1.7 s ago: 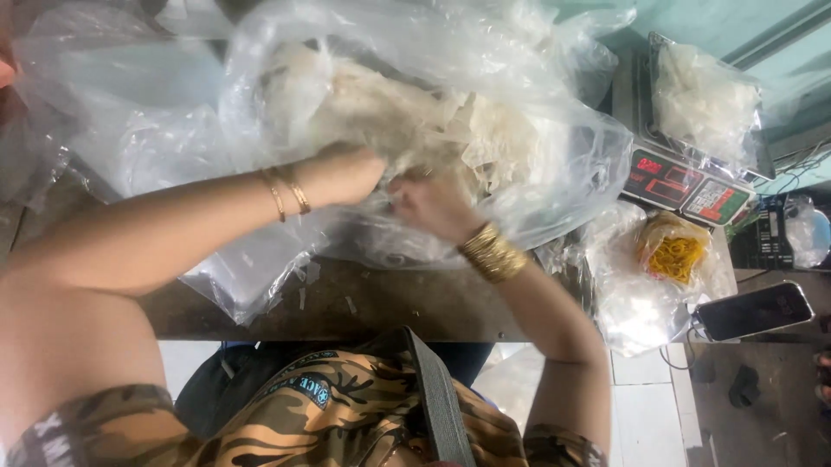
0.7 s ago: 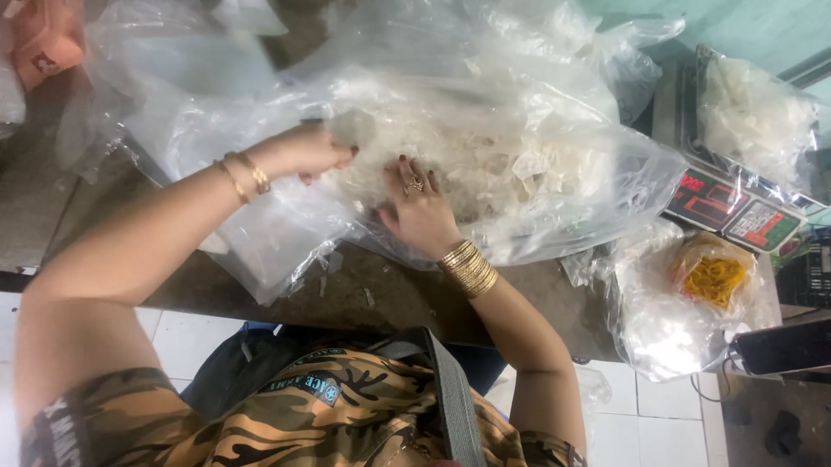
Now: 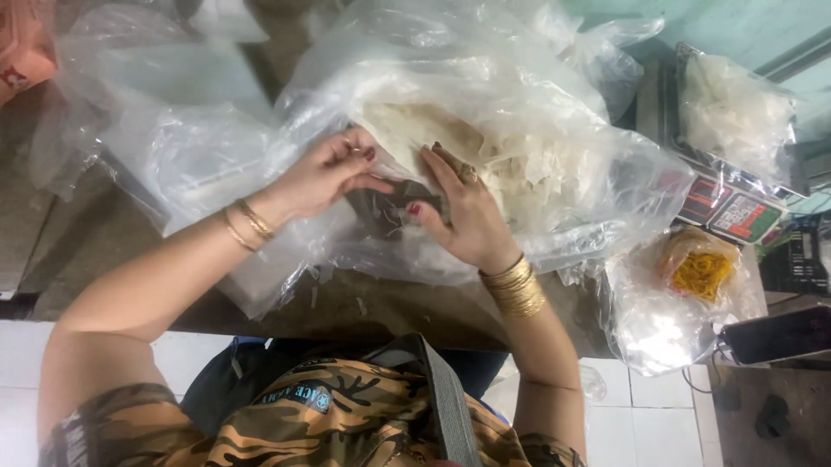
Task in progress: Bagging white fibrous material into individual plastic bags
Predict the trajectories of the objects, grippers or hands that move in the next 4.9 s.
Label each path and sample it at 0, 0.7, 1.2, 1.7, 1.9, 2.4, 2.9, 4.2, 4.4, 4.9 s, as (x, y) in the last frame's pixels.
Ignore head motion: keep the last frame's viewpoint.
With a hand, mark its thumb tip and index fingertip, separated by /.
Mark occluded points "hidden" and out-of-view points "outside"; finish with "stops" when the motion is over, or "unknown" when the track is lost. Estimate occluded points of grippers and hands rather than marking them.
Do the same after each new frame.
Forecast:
stack of white translucent rice paper sheets: (428, 136) (441, 121) (444, 114) (459, 123) (440, 158) (412, 189) (411, 175) (451, 116) (482, 146) (502, 138)
left hand: (365, 157)/(370, 165) (407, 160)/(412, 170) (414, 107)/(430, 137) (428, 138)/(411, 174) (403, 199)/(385, 222) (373, 236)/(367, 252) (377, 221)/(372, 240) (418, 98)/(438, 135) (414, 132)/(386, 177) (406, 145)/(386, 151)
right hand: (409, 206)/(421, 155) (432, 143)/(430, 141) (445, 132)/(448, 141) (453, 149)/(455, 129) (446, 158)/(436, 152) (386, 217)/(398, 190) (383, 212)/(393, 213) (501, 134)/(495, 134) (552, 108)/(539, 111) (614, 108)/(602, 152)

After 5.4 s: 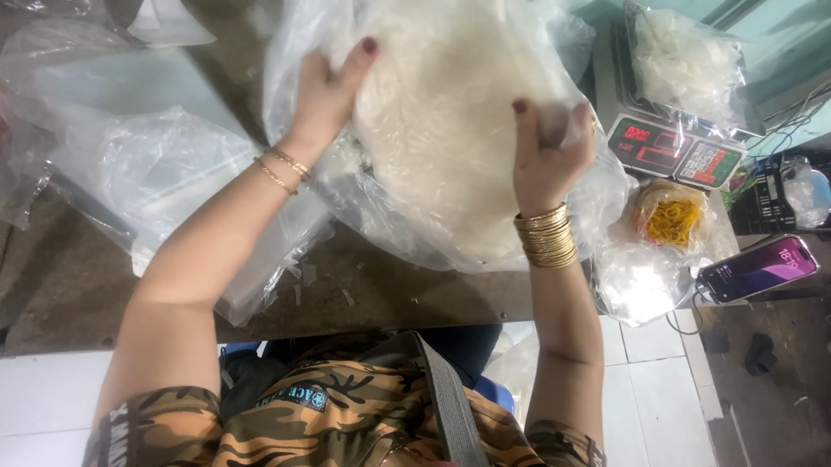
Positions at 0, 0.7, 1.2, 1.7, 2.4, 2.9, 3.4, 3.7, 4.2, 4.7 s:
stack of white translucent rice paper sheets: (448, 117) (491, 122) (483, 105) (476, 63) (466, 109) (466, 117) (482, 119) (469, 119) (474, 117) (464, 113)
left hand: (376, 42)/(340, 91) (413, 123)/(408, 75) (418, 82)/(407, 38) (495, 37)/outside (534, 67)/(484, 65) (541, 92)/(513, 53) (549, 105)/(523, 56) (547, 105)/(519, 54) (546, 115)/(521, 52) (536, 98)/(515, 77)
right hand: (518, 100)/(548, 120) (599, 112)/(594, 140) (579, 114)/(604, 119) (596, 104)/(634, 101) (477, 103)/(489, 102) (487, 110)/(493, 115) (464, 141)/(498, 125) (478, 123)/(482, 128) (452, 144)/(449, 140) (436, 237)/(435, 242)

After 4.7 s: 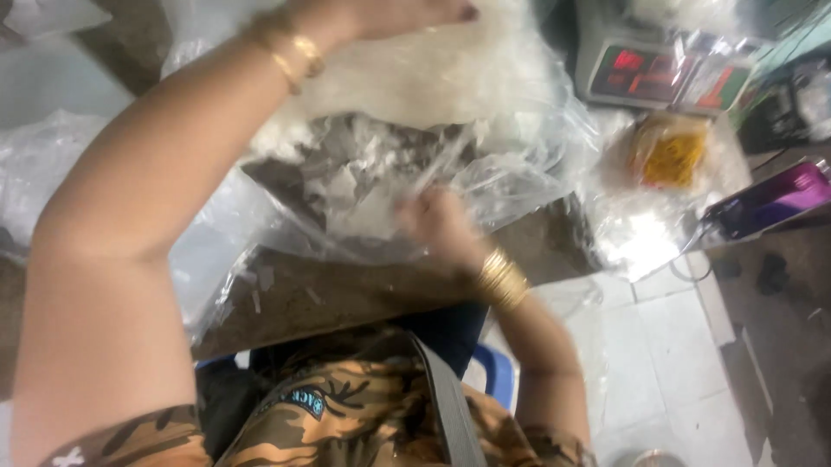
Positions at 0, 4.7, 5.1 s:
left hand: (490, 36)/(467, 12) (416, 57)/outside (397, 63)/(385, 11)
right hand: (406, 215)/(405, 221) (430, 116)/(450, 94) (433, 93)/(455, 74)

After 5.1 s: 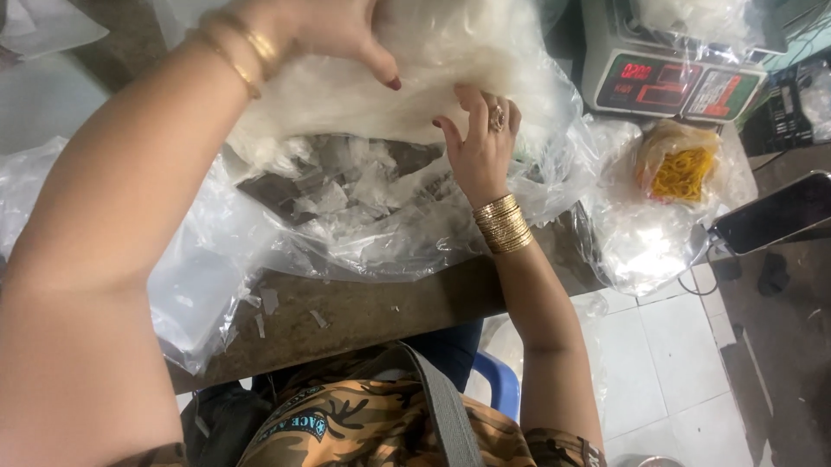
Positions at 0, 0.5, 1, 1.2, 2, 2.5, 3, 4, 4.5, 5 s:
stack of white translucent rice paper sheets: (415, 84) (412, 89) (414, 87) (412, 91) (355, 98) (373, 85) (368, 83) (381, 95) (392, 88) (398, 85)
left hand: (402, 85)/(389, 31) (408, 86)/(411, 14) (410, 91)/(420, 9) (426, 80)/(439, 11) (319, 113)/(330, 74) (307, 89)/(293, 76) (314, 200)/(330, 190) (361, 85)/(347, 45) (360, 76)/(358, 84) (362, 34)/(371, 34)
right hand: (438, 112)/(461, 93) (443, 102)/(438, 103) (428, 108)/(440, 100) (427, 106)/(441, 82) (391, 97)/(431, 29) (391, 67)/(439, 25) (397, 49)/(462, 34) (404, 58)/(464, 40) (416, 79)/(454, 26) (417, 82)/(457, 25)

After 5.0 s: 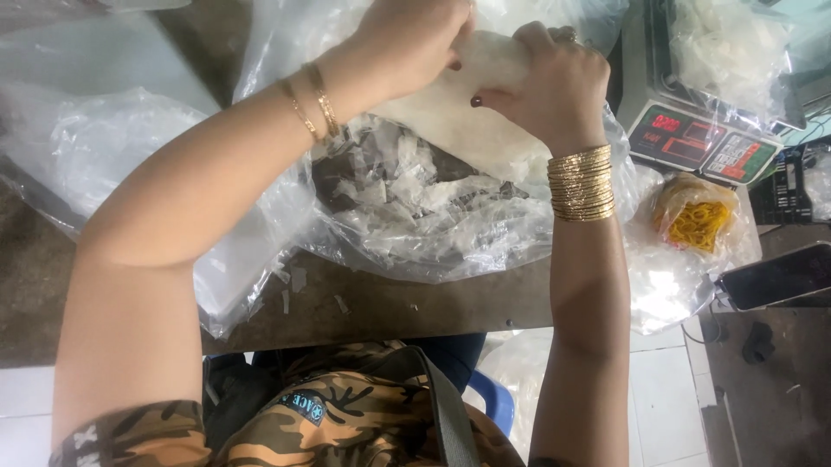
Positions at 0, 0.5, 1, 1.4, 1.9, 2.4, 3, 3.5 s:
stack of white translucent rice paper sheets: (461, 97) (463, 93) (450, 91) (445, 92) (456, 95) (436, 91) (423, 108) (441, 114)
left hand: (441, 45)/(451, 47) (452, 52)/(466, 42) (443, 116)/(455, 109) (430, 174)/(415, 133) (424, 79)/(416, 78) (427, 191)/(394, 178) (368, 92)/(364, 71) (403, 112)/(391, 76)
right hand: (475, 98)/(525, 53) (479, 91)/(529, 49) (469, 97)/(517, 56) (505, 37)/(524, 64) (466, 62)/(529, 75) (469, 56)/(538, 69) (520, 91)/(523, 82) (508, 108)/(525, 74)

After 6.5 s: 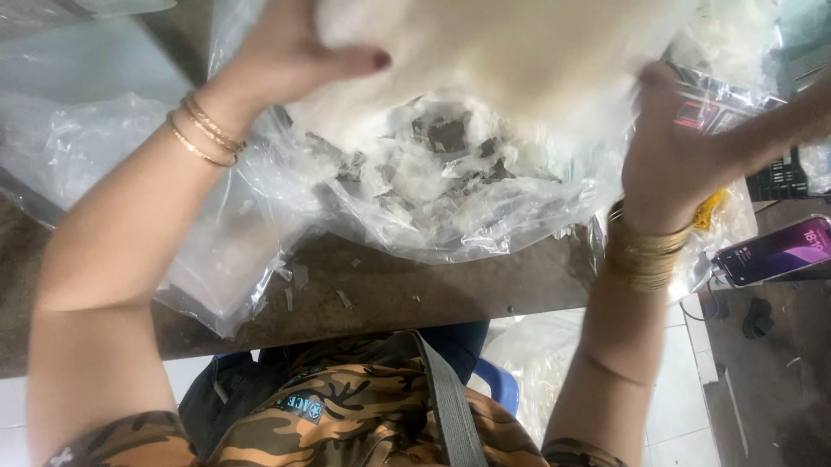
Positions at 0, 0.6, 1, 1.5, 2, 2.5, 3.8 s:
stack of white translucent rice paper sheets: hidden (482, 74) (444, 86) (448, 88) (454, 102) (411, 73) (470, 71)
right hand: (627, 54)/(825, 70) (467, 128)/(484, 162) (419, 169)/(419, 148) (513, 148)/(511, 137) (633, 172)/(657, 167) (603, 148)/(581, 130) (491, 110)/(534, 90)

